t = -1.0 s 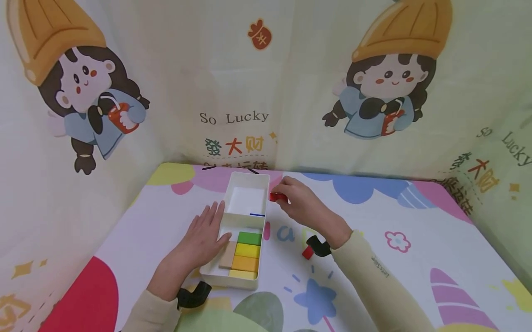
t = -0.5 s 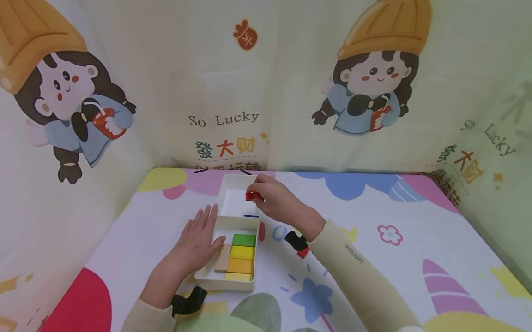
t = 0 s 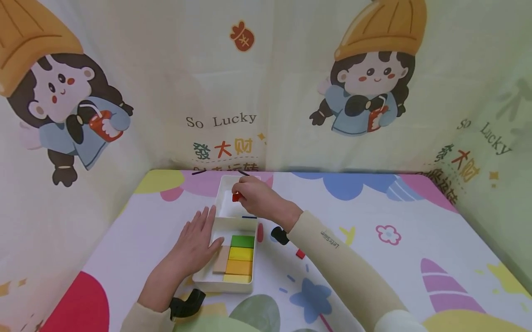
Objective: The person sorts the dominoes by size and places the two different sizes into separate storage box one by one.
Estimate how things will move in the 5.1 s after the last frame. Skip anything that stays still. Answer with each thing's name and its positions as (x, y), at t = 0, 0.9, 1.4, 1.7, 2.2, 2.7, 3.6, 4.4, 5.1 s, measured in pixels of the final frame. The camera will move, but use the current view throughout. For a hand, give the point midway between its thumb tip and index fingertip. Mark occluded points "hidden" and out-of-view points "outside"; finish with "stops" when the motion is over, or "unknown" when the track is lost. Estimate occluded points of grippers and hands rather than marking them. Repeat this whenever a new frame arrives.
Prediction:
small red domino: (238, 197) (238, 206) (242, 209) (244, 211) (249, 214) stops
small red domino: (300, 254) (300, 254) (300, 254) (300, 254) (300, 254) (300, 254) (300, 254) (301, 246) (297, 242)
right hand: (234, 200) (232, 212) (236, 216) (239, 220) (236, 210) (246, 206) (282, 235) (291, 254) (292, 250)

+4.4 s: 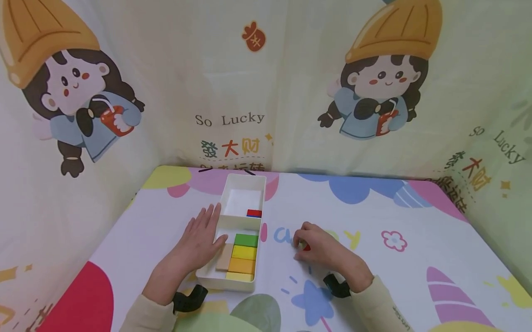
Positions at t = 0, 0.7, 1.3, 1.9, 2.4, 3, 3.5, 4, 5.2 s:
small red domino: (306, 247) (302, 243) (301, 240) (301, 239) (300, 238) (293, 229) (282, 212) (263, 198) hidden
right hand: (295, 255) (297, 250) (296, 245) (296, 244) (296, 244) (289, 234) (277, 218) (258, 203) (241, 206)

